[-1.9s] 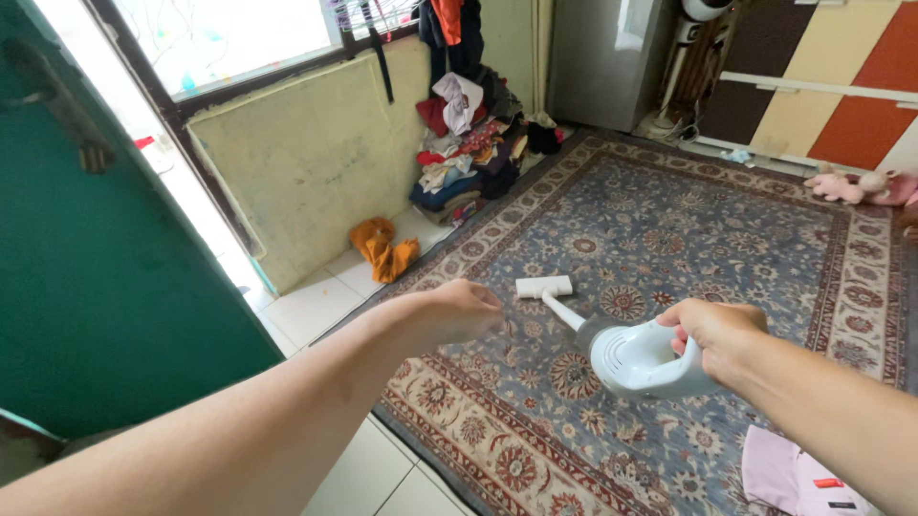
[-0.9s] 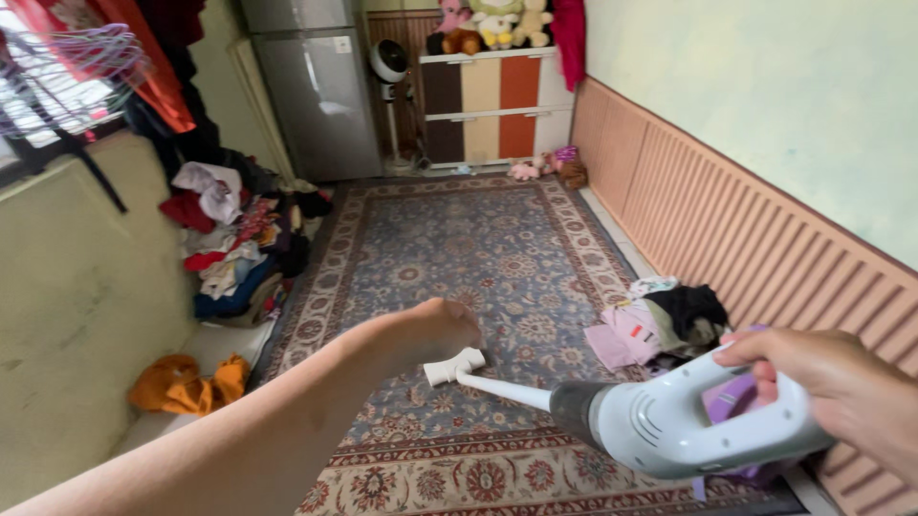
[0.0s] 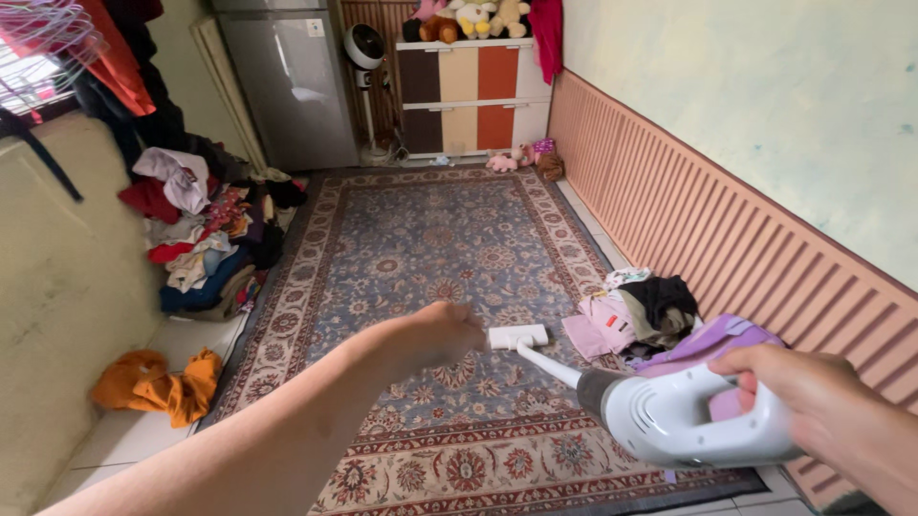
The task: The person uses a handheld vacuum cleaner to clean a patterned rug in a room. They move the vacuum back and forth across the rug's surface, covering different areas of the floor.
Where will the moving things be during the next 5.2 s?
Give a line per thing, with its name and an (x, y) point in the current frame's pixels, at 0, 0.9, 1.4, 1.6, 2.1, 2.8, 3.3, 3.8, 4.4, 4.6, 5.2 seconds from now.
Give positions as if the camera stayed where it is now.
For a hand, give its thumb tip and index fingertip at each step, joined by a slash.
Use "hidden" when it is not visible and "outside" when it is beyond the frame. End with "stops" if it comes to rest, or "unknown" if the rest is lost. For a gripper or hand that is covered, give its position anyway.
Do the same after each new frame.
white handheld stick vacuum cleaner: (645, 416) (589, 289) (557, 253) (540, 241) (528, 227) (599, 192) (610, 185) (559, 162) (526, 155) (521, 155) (566, 171)
left hand: (484, 346)/(483, 344) (512, 243)/(508, 246) (491, 206)/(490, 212) (479, 184)/(478, 185) (470, 173)/(474, 179) (594, 155)/(582, 148) (600, 160)/(597, 158) (546, 141)/(540, 136) (510, 131)/(507, 127) (510, 133)/(505, 129) (559, 137)/(549, 135)
right hand: (724, 363)/(742, 372) (616, 245)/(623, 246) (580, 213)/(587, 215) (561, 203)/(568, 205) (545, 194)/(553, 193) (615, 163)/(621, 156) (613, 156)/(618, 150) (562, 135)/(569, 129) (531, 130)/(536, 125) (521, 129)/(525, 122) (567, 151)/(571, 146)

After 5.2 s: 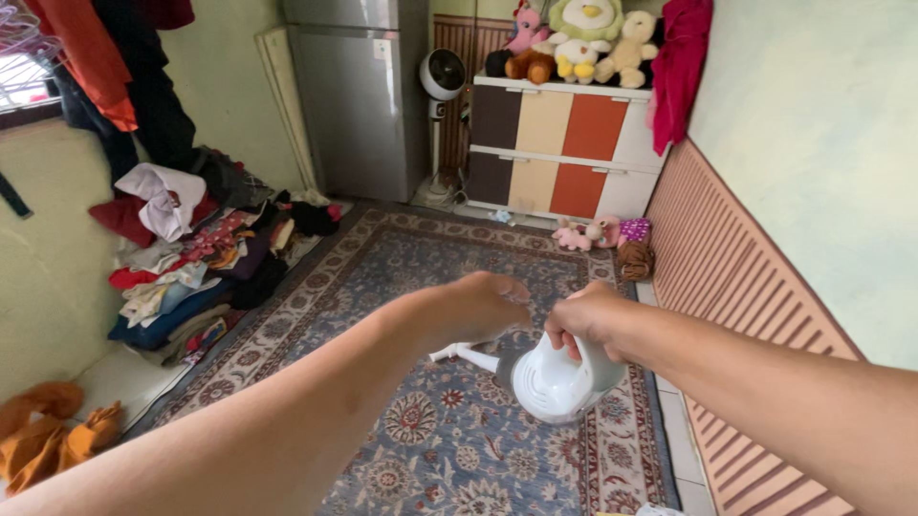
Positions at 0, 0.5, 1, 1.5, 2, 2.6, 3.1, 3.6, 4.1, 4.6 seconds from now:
white handheld stick vacuum cleaner: (544, 383) (658, 478) (625, 420) (518, 351) (477, 307) (480, 314) (561, 388) (679, 455) (619, 391) (526, 338)
left hand: (529, 326)/(526, 302) (642, 387)/(627, 346) (616, 354)/(604, 325) (483, 301)/(487, 280) (426, 259)/(429, 247) (432, 269)/(435, 254) (534, 323)/(531, 301) (668, 373)/(650, 341) (588, 339)/(583, 312) (497, 287)/(500, 272)
right hand: (556, 340)/(565, 336) (678, 412)/(684, 414) (656, 367)/(657, 369) (540, 306)/(541, 302) (498, 271)/(497, 272) (493, 285)/(493, 285) (583, 355)/(573, 340) (728, 421)/(699, 400) (656, 344)/(635, 335) (554, 300)/(544, 293)

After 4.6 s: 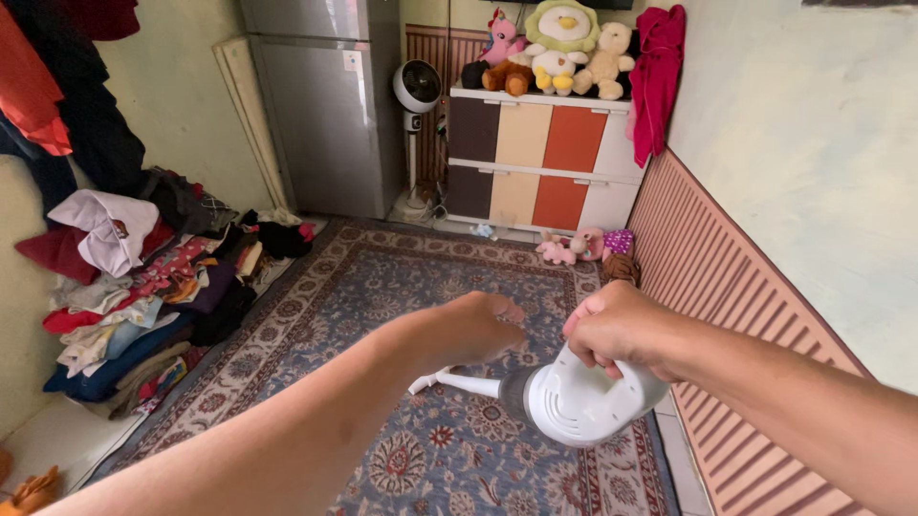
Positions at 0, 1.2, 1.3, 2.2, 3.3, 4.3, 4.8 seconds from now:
white handheld stick vacuum cleaner: (558, 401) (459, 277) (457, 263) (404, 208) (382, 217) (485, 309) (451, 262)
left hand: (523, 346)/(519, 322) (416, 234)/(411, 226) (419, 223)/(413, 217) (369, 175)/(364, 172) (341, 171)/(340, 169) (450, 263)/(448, 249) (406, 220)/(405, 213)
right hand: (588, 359)/(572, 347) (468, 253)/(461, 250) (464, 240)/(459, 240) (407, 191)/(405, 193) (387, 201)/(384, 200) (506, 273)/(496, 266) (461, 239)/(457, 236)

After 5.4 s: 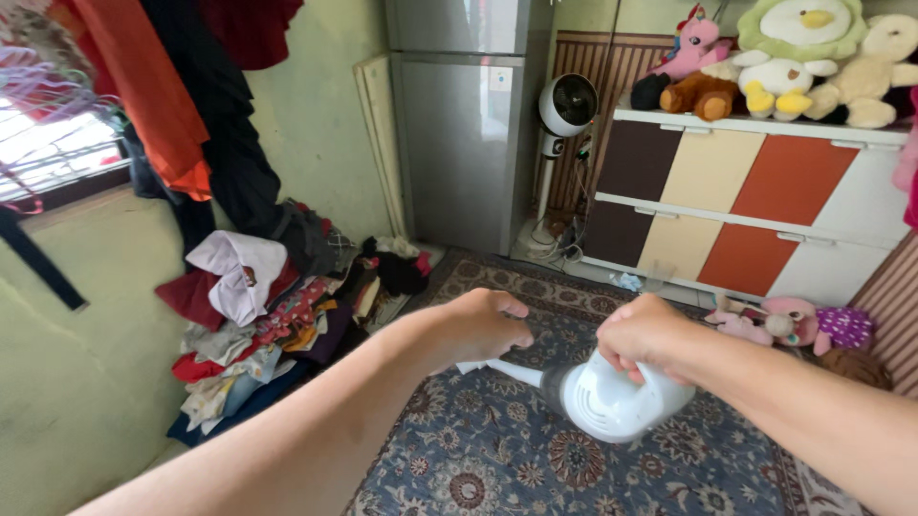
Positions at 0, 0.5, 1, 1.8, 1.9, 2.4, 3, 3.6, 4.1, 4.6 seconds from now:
white handheld stick vacuum cleaner: (594, 398) (570, 319) (547, 283) (546, 354) (557, 374) outside outside hidden hidden hidden
left hand: (530, 347)/(525, 315) (518, 275)/(514, 261) (492, 240)/(483, 230) (451, 297)/(446, 276) (456, 315)/(452, 291) (584, 468)/(565, 404) outside unknown
right hand: (618, 360)/(607, 355) (588, 283)/(584, 281) (555, 252)/(551, 250) (561, 324)/(557, 319) (572, 343)/(561, 331) (711, 508)/(679, 473) outside unknown

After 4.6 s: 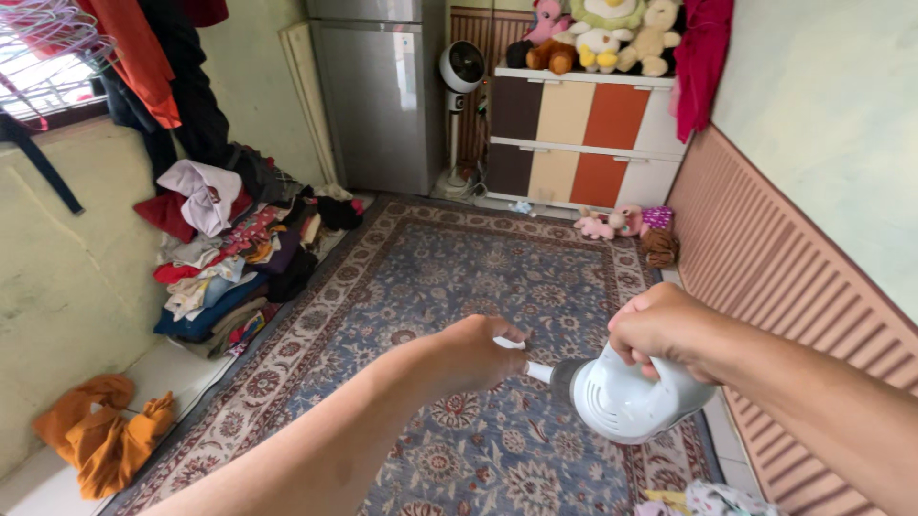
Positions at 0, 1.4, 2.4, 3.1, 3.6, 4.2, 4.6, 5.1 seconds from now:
white handheld stick vacuum cleaner: (605, 397) (515, 220) (458, 149) (459, 161) (487, 196) (549, 265) (617, 324) (623, 392)
left hand: (523, 369)/(521, 347) (467, 190)/(463, 185) (414, 124)/(409, 125) (411, 130)/(405, 129) (438, 157)/(437, 155) (506, 199)/(505, 188) (585, 267)/(574, 253) (573, 333)/(559, 308)
right hand: (620, 350)/(613, 343) (523, 198)/(518, 196) (461, 133)/(456, 134) (462, 148)/(458, 147) (497, 180)/(492, 179) (565, 245)/(559, 242) (632, 301)/(621, 292) (636, 357)/(633, 358)

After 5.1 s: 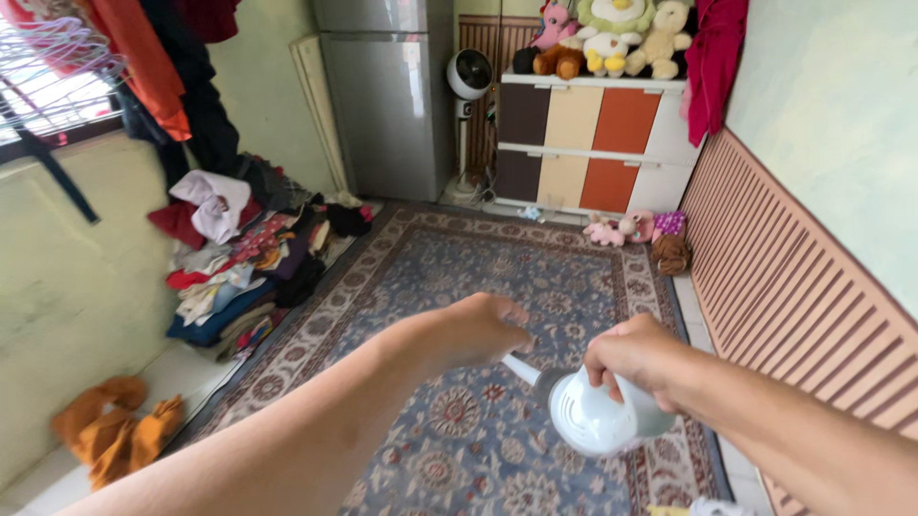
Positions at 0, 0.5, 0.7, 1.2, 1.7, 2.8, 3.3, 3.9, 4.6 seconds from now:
white handheld stick vacuum cleaner: (581, 410) outside outside outside (485, 407) (399, 254) (374, 241) (438, 269) (563, 360)
left hand: (527, 349)/(522, 324) (464, 504)/(476, 457) outside/(459, 501) (391, 514)/(412, 471) (407, 374)/(410, 352) (338, 236)/(341, 230) (300, 217)/(303, 214) (374, 232)/(377, 225) (512, 313)/(511, 288)
right hand: (595, 375)/(594, 376) outside/(549, 509) outside outside/(519, 494) (501, 370)/(495, 357) (405, 232)/(401, 229) (380, 225)/(379, 220) (454, 245)/(449, 236) (604, 313)/(582, 298)

